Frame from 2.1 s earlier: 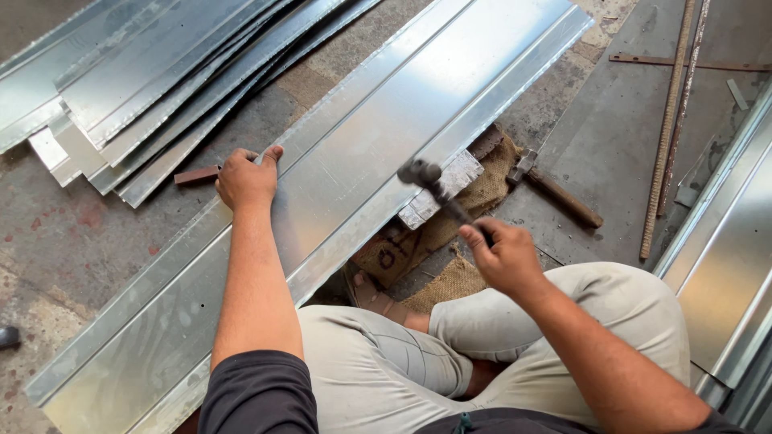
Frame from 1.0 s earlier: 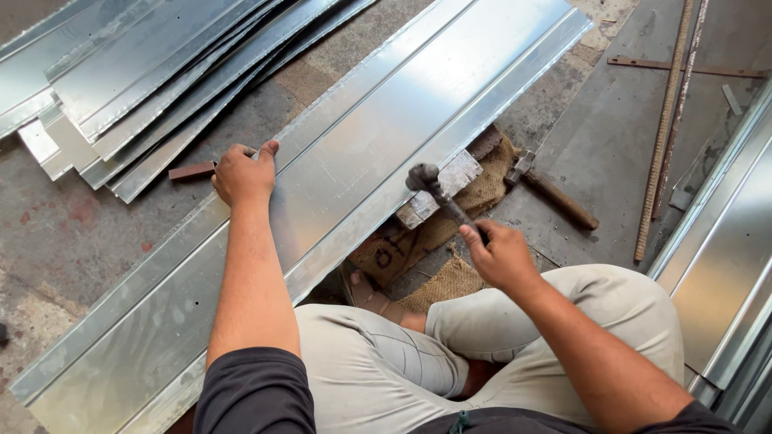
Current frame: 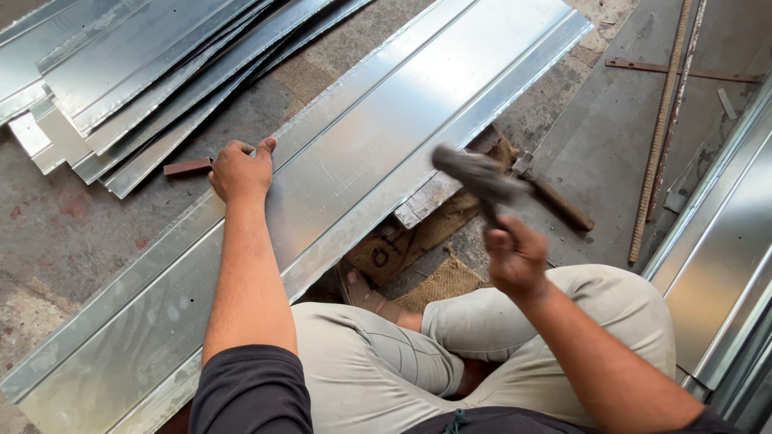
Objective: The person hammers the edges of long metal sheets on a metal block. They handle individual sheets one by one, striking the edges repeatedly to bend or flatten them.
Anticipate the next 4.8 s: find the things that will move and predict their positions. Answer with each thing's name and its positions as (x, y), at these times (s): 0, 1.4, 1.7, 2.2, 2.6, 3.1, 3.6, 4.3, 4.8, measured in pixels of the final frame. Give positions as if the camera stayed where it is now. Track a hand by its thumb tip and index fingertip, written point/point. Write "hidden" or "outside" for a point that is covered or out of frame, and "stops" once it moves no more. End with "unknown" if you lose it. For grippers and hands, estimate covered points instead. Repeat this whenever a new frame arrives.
ball-peen hammer with metal handle: (490, 199) (494, 159) (706, 211) (662, 134) (528, 133) (468, 171) (466, 187) (477, 173) (462, 191)
long galvanized metal sheet: (326, 193) (338, 177) (339, 180) (333, 186) (331, 185) (329, 186) stops
left hand: (274, 141)/(252, 156) (272, 140)/(243, 167) (272, 138)/(241, 163) (269, 140)/(244, 171) (270, 138)/(243, 166) (266, 133)/(244, 167) (269, 128)/(251, 167) (269, 128)/(256, 170) (286, 159)/(251, 146)
right hand: (485, 229)/(480, 228) (496, 202)/(503, 210) (582, 218)/(578, 203) (572, 191)/(566, 189) (517, 184)/(522, 198) (481, 211)/(490, 213) (473, 222)/(485, 227) (488, 212)/(498, 213) (485, 211)/(494, 213)

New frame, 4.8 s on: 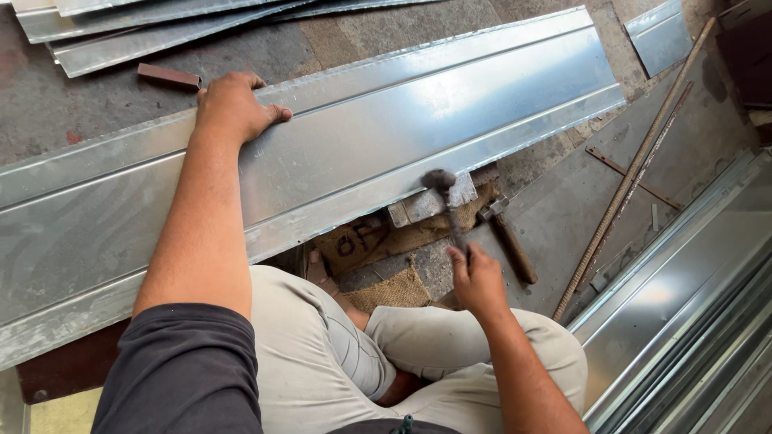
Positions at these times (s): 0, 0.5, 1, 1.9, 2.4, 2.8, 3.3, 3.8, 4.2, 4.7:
ball-peen hammer with metal handle: (452, 215) (647, 260) (701, 285) (485, 185) (452, 214) (678, 285) (478, 211) (719, 283) (463, 208) (510, 223)
long galvanized metal sheet: (316, 157) (337, 152) (338, 152) (339, 149) (340, 150) (347, 147) (346, 149) (354, 139) stops
left hand: (291, 115)/(256, 86) (304, 109)/(274, 88) (310, 101)/(277, 86) (313, 101)/(279, 88) (319, 96)/(285, 85) (323, 94)/(292, 82) (292, 116)/(253, 92) (264, 85)/(215, 110) (272, 84)/(225, 112) (279, 83)/(237, 113)
right hand: (468, 239)/(472, 244) (557, 262)/(544, 254) (651, 284)/(626, 270) (483, 234)/(486, 241) (465, 245)/(466, 248) (598, 283)/(584, 267) (469, 241)/(476, 247) (665, 295)/(652, 264) (468, 243)/(472, 244) (487, 249)/(488, 245)

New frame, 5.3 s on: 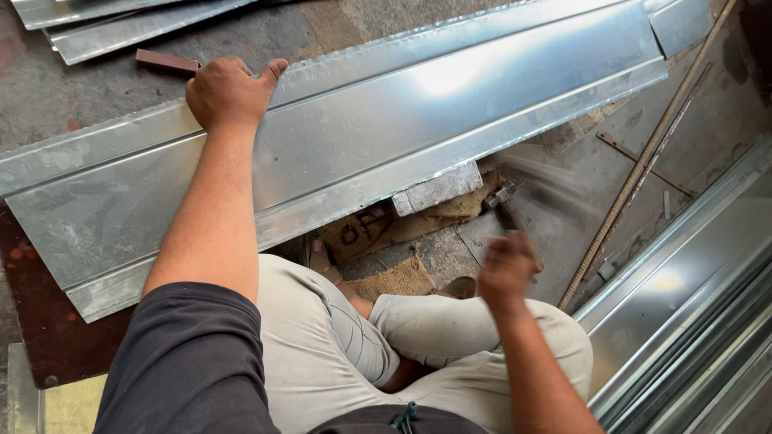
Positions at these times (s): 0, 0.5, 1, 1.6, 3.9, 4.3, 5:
ball-peen hammer with metal handle: (528, 211) (698, 276) (733, 281) (713, 255) (697, 188) (461, 206) (701, 192)
long galvanized metal sheet: (372, 125) (373, 123) (378, 123) (382, 126) (380, 122) (376, 122) (384, 116)
left hand: (287, 65)/(249, 94) (302, 75)/(257, 90) (302, 74)/(262, 95) (309, 69)/(271, 92) (313, 55)/(284, 82) (312, 53)/(286, 78) (264, 79)/(216, 105)
right hand: (488, 232)/(490, 236) (584, 249)/(577, 243) (675, 275)/(660, 257) (696, 261)/(655, 256) (605, 244)/(594, 241) (461, 249)/(472, 247) (620, 250)/(603, 240)

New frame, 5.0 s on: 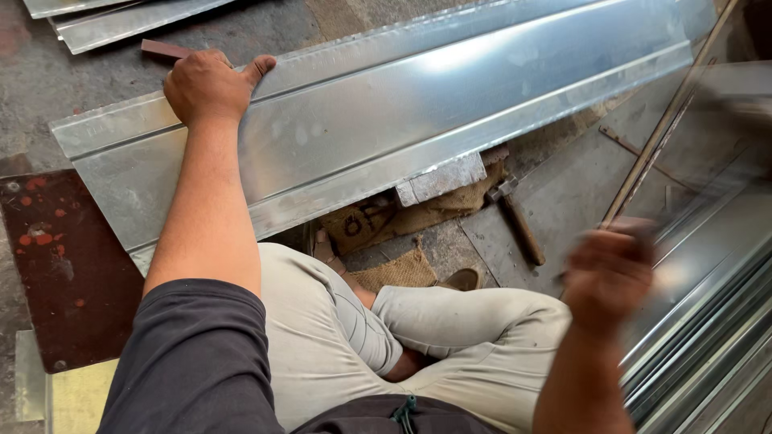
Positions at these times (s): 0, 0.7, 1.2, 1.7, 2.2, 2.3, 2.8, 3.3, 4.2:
ball-peen hammer with metal handle: (706, 193) (706, 240) (582, 163) (474, 186) (449, 210) (458, 195) (468, 194) (487, 222) (432, 266)
long galvanized metal sheet: (393, 108) (393, 112) (394, 112) (396, 110) (389, 110) (388, 105) (388, 107) (420, 98) (397, 122)
left hand: (276, 66)/(227, 89) (278, 62)/(231, 88) (278, 58)/(238, 88) (281, 56)/(239, 85) (283, 57)/(244, 89) (282, 56)/(242, 88) (279, 58)/(238, 85) (266, 70)/(232, 56) (148, 191)/(133, 202)
right hand: (624, 247)/(607, 238) (637, 248)/(633, 239) (533, 222)/(539, 226) (479, 233)/(482, 231) (450, 246)/(460, 247) (462, 243)/(470, 243) (465, 240)/(473, 241) (465, 247)/(468, 263) (421, 280)/(430, 279)

